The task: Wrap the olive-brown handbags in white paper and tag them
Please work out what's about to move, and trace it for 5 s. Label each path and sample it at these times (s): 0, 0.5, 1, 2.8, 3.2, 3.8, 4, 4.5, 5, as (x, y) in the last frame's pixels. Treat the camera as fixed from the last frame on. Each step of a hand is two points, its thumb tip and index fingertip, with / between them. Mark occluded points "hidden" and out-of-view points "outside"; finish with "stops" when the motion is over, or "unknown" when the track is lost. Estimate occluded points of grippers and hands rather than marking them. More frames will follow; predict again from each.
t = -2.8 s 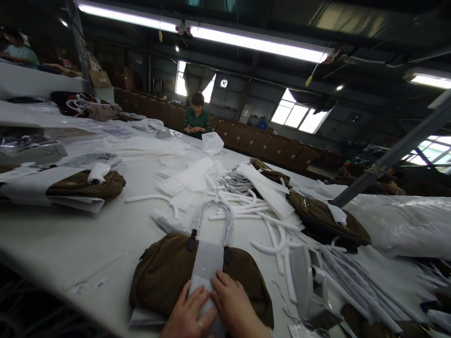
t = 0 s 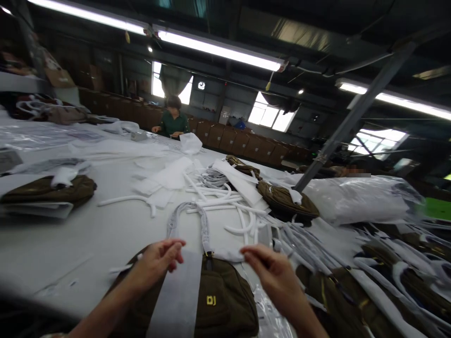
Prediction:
olive-brown handbag with white paper band: (182, 299) (182, 299) (182, 299) (182, 299) (167, 278) (169, 281) (165, 281) (166, 276) (166, 276)
white barcode tag: (264, 305) (210, 292) (207, 297) hidden hidden (211, 279) (207, 276) (177, 280) (169, 277)
left hand: (179, 247)/(184, 249) (177, 329)/(167, 335) (176, 277)/(180, 282) (163, 307)/(157, 321) (170, 246)/(159, 246) (173, 237)/(168, 239) (164, 250)/(167, 240) (159, 235)/(164, 222) (166, 227)/(166, 224)

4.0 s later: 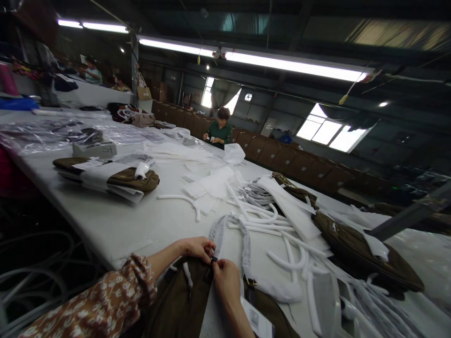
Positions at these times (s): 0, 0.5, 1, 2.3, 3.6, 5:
white barcode tag: (257, 320) (224, 307) (215, 299) (215, 298) (215, 254) hidden
left hand: (211, 266)/(213, 255) (209, 248)/(213, 234) (217, 242)/(214, 237) (213, 251)/(211, 254) (208, 241)/(210, 244) unknown
right hand: (217, 262)/(213, 269) (218, 259)/(214, 256) (216, 255)/(212, 260) (219, 255)/(216, 261) (222, 257)/(219, 250) unknown

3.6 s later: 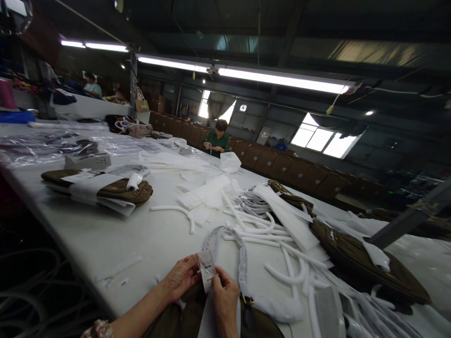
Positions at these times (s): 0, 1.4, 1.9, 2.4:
olive-brown handbag with white paper band: (210, 315) hidden hidden (177, 192)
white barcode tag: (206, 269) hidden hidden (144, 171)

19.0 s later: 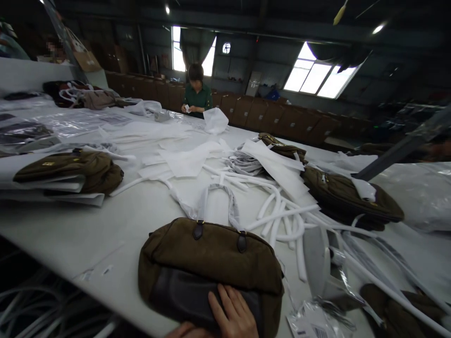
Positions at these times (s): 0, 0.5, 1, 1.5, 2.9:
left hand: outside/(210, 336) outside outside (188, 259)/(192, 255) (202, 309)/(215, 301)
right hand: (219, 313)/(209, 295) (214, 306)/(205, 290) (210, 318)/(207, 288) (245, 268)/(243, 270) (228, 271)/(226, 276)

